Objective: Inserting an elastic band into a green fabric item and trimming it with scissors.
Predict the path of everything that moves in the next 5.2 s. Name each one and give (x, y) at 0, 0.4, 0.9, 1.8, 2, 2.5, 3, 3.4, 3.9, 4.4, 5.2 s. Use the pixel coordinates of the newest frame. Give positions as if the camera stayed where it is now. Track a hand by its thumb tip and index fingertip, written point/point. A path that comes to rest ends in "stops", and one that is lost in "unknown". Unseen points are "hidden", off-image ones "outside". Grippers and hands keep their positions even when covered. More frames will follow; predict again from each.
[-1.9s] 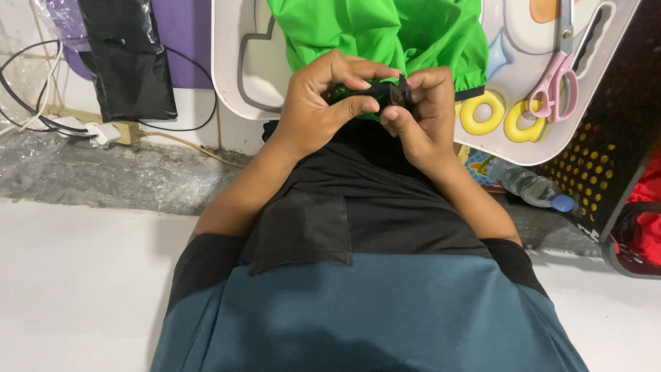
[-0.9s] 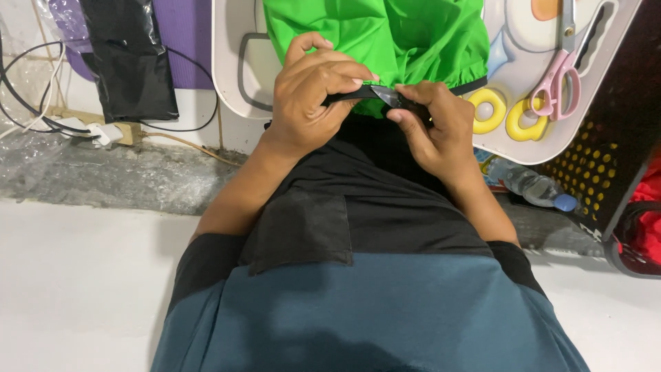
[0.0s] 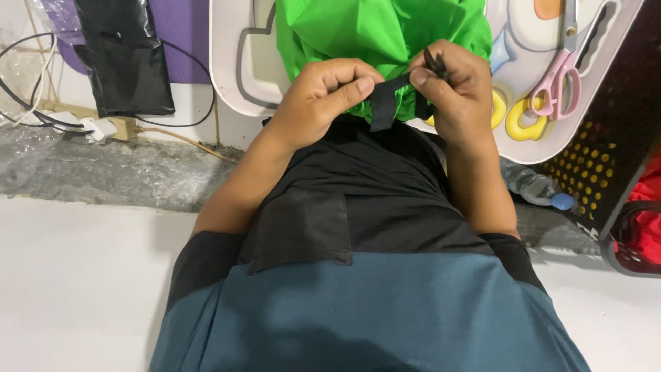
green fabric cover with black elastic trim: (382, 39) (382, 36) (383, 34) (384, 35) (385, 36) (404, 16) (427, 41) (425, 41) (335, 7) (332, 8) outside
small black thread snips: (436, 67) (429, 58) (418, 70) (397, 79) (394, 79) (446, 59) (558, 78) (525, 85) (501, 75) (524, 69) (385, 110)
left hand: (369, 85)/(383, 90) (373, 91)/(378, 80) (365, 89)/(355, 70) (372, 90)/(367, 77) (371, 89)/(366, 77) (379, 78)/(380, 66) (403, 69)/(389, 70) (398, 61)/(402, 49) (323, 59)/(326, 15) (329, 41)/outside (320, 78)/(306, 35)
right hand: (417, 77)/(414, 80) (409, 66)/(407, 69) (420, 86)/(417, 58) (397, 88)/(409, 62) (399, 84)/(403, 62) (435, 77)/(456, 39) (537, 83)/(586, 63) (511, 90)/(536, 76) (492, 78)/(510, 58) (509, 79)/(533, 56) (361, 85)/(376, 74)

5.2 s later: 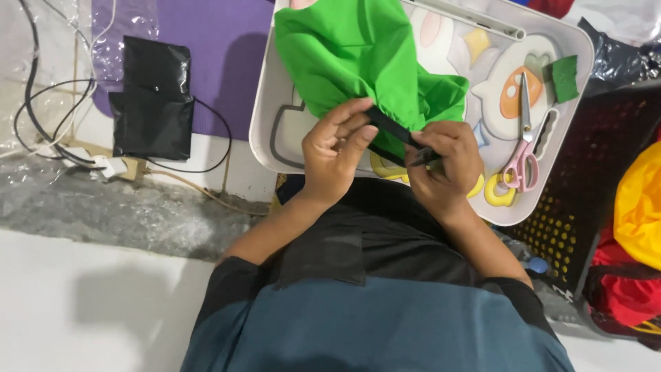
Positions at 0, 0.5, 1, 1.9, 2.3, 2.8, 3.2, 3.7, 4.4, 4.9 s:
green fabric cover with black elastic trim: (372, 70) (380, 82) (379, 89) (381, 97) (388, 101) (388, 103) (385, 103) (386, 105) (385, 107) (383, 109)
small black thread snips: (423, 157) (430, 163) (454, 132) (464, 131) (428, 134) (406, 141) (424, 139) (415, 135) (406, 139) (391, 145)
left hand: (375, 131)/(368, 100) (384, 128)/(367, 86) (386, 149)/(380, 150) (378, 135)/(369, 140) (373, 136)/(380, 137) (385, 140)/(391, 139) (382, 136)/(386, 127) (371, 132)/(375, 103) (370, 139)/(365, 100) (373, 144)/(369, 106)
right hand: (404, 138)/(417, 131) (424, 133)/(421, 135) (431, 135)/(437, 126) (451, 134)/(474, 102) (417, 143)/(433, 116) (406, 154)/(412, 133) (418, 150)/(427, 131) (412, 146)/(418, 127) (408, 147)/(413, 128) (400, 145)/(400, 132)

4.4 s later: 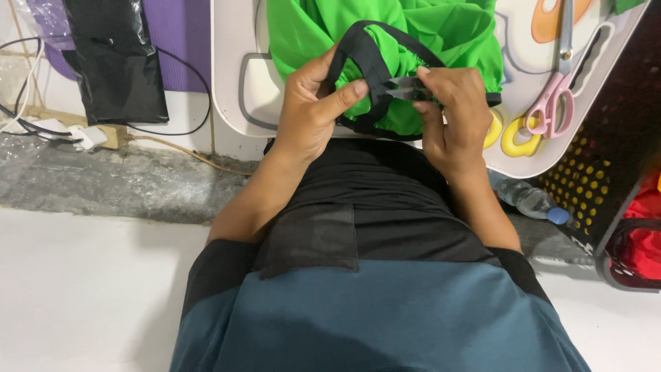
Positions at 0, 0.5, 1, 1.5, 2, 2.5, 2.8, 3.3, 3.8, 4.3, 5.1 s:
green fabric cover with black elastic trim: (384, 46) (382, 49) (382, 51) (382, 51) (382, 50) (383, 54) (383, 55) (384, 55) (384, 55) stops
small black thread snips: (410, 89) (392, 97) (390, 99) (468, 85) (428, 116) (423, 113) (421, 111) (410, 105) (420, 106) (429, 88) (426, 97)
left hand: (366, 91)/(358, 38) (369, 97)/(364, 45) (368, 98)/(363, 45) (367, 95)/(365, 44) (380, 112)/(378, 56) (375, 107)/(367, 49) (371, 102)/(372, 59) (371, 99)/(366, 69) (362, 104)/(383, 77) (382, 112)/(383, 111) (393, 126)/(388, 114)
right hand: (413, 98)/(420, 74) (403, 96)/(404, 80) (403, 97)/(400, 85) (454, 94)/(479, 70) (400, 109)/(399, 109) (391, 118)/(403, 102) (392, 111)/(404, 105) (375, 118)/(403, 86) (396, 113)/(415, 92) (413, 104)/(405, 106) (406, 104)/(404, 104)

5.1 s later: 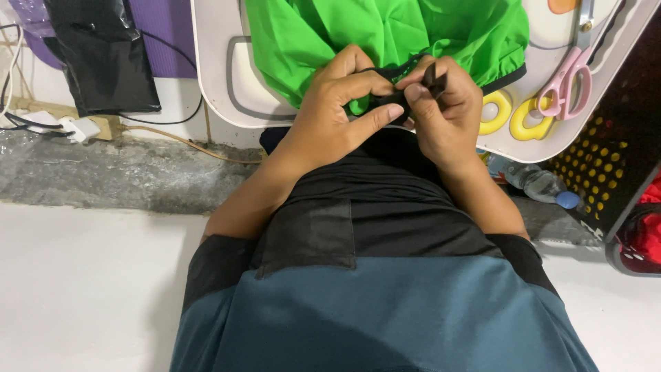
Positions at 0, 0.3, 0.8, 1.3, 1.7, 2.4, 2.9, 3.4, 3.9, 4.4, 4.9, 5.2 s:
small black thread snips: (432, 82) (428, 75) (434, 74) (402, 98) (425, 94) (431, 82) (401, 90) (398, 90) (401, 90) (442, 81) (423, 169) (388, 153)
left hand: (396, 114)/(391, 101) (387, 111)/(396, 108) (384, 104)/(385, 99) (378, 94)/(386, 94) (375, 90)/(378, 100) (369, 78)/(380, 87) (373, 82)/(377, 92) (373, 84)/(380, 91) (375, 85)/(380, 95) (381, 102)/(383, 99) (355, 80)/(368, 44) (352, 93)/(368, 43)
right hand: (411, 90)/(408, 89) (407, 83)/(403, 80) (442, 91)/(419, 58) (397, 107)/(405, 77) (411, 104)/(418, 76) (427, 96)/(428, 64) (398, 104)/(402, 71) (394, 102)/(398, 75) (397, 102)/(401, 78) (410, 98)/(420, 55) (401, 131)/(407, 130) (370, 135)/(378, 123)

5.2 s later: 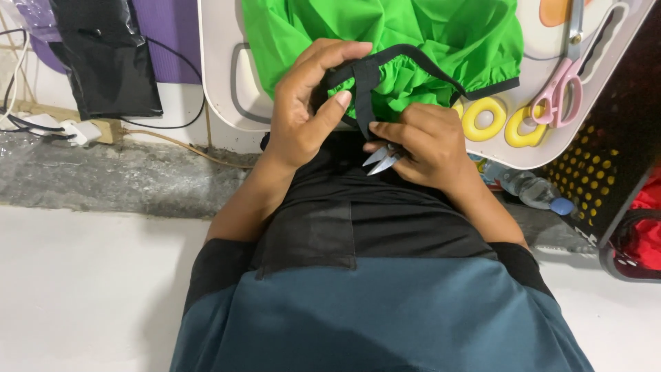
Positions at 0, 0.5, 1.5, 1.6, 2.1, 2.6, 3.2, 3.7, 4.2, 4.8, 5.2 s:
green fabric cover with black elastic trim: (384, 46) (380, 46) (387, 54) (386, 54) (388, 54) (392, 54) (391, 53) (391, 54) (401, 56) (404, 55) (415, 51)
small black thread snips: (386, 157) (425, 127) (428, 158) (431, 158) (484, 116) (519, 89) (504, 99) (420, 148) (458, 150) (471, 153) (528, 112)
left hand: (351, 99)/(366, 51) (377, 111)/(386, 91) (366, 96)/(363, 113) (365, 96)/(365, 110) (360, 92)/(358, 87) (337, 93)/(342, 99) (357, 114)/(371, 98) (370, 98)/(367, 106) (324, 86)/(322, 117) (333, 82)/(337, 90) (344, 83)/(342, 90)
right hand: (368, 140)/(376, 128) (383, 110)/(411, 83) (427, 106)/(434, 121) (431, 109)/(438, 120) (449, 99)/(444, 92) (476, 78)/(468, 83) (459, 78)/(462, 73) (413, 103)/(416, 100) (462, 96)/(469, 114) (461, 93)/(468, 109) (485, 91)/(485, 97)

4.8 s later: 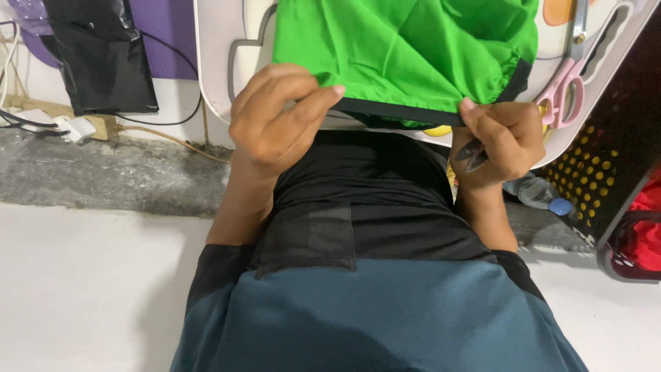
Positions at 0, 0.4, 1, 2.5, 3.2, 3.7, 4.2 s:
green fabric cover with black elastic trim: (405, 56) (417, 52) (509, 18) outside (603, 3) (583, 11) outside
small black thread snips: (472, 155) (530, 115) outside (540, 150) (595, 144) (571, 80) (610, 60)
left hand: (332, 84)/(337, 93) (344, 85)/(342, 91) outside outside outside outside outside
right hand: (462, 94)/(469, 111) (486, 93)/(486, 99) outside/(659, 40) (585, 88)/(574, 105) (583, 90)/(601, 64) outside (545, 32)/(557, 23)

